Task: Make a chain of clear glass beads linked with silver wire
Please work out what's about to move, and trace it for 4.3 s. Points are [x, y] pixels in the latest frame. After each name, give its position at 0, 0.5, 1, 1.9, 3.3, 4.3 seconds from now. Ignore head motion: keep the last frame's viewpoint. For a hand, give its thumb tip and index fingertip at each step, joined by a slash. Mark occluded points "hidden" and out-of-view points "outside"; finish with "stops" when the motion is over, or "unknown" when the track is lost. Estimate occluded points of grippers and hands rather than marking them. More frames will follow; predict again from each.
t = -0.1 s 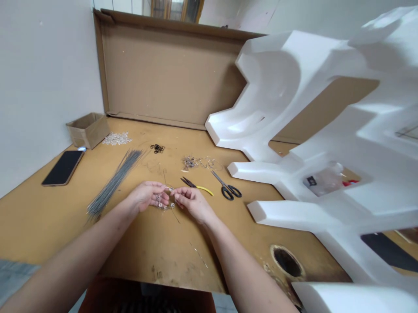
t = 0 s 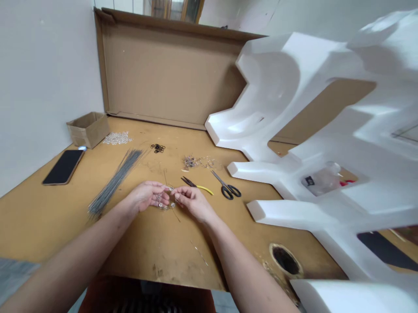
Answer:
left hand: [166, 188]/[168, 190] [161, 183]/[163, 183] [162, 182]/[164, 186] [165, 186]/[165, 187] [160, 192]/[162, 192] [158, 203]/[159, 203]
right hand: [172, 194]/[171, 195] [167, 194]/[167, 193] [168, 193]/[167, 198] [169, 189]/[171, 195] [167, 197]/[165, 200] [164, 206]/[161, 199]

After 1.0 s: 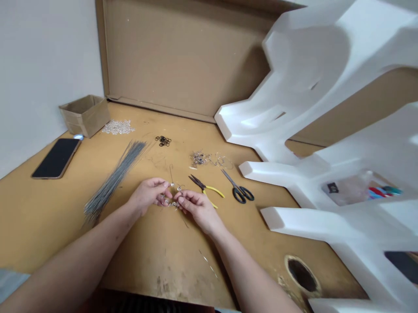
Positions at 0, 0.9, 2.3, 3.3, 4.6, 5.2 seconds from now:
loop of clear glass beads on silver wire: [170, 197] [170, 198] [167, 202] stops
left hand: [169, 182]/[170, 186] [172, 187]/[171, 188] [166, 193]/[167, 193] [163, 206]/[164, 205] [157, 188]/[160, 186] [153, 184]/[157, 186]
right hand: [176, 197]/[174, 201] [177, 193]/[178, 197] [173, 200]/[171, 202] [170, 209]/[166, 201] [180, 193]/[177, 193] [170, 163]/[164, 163]

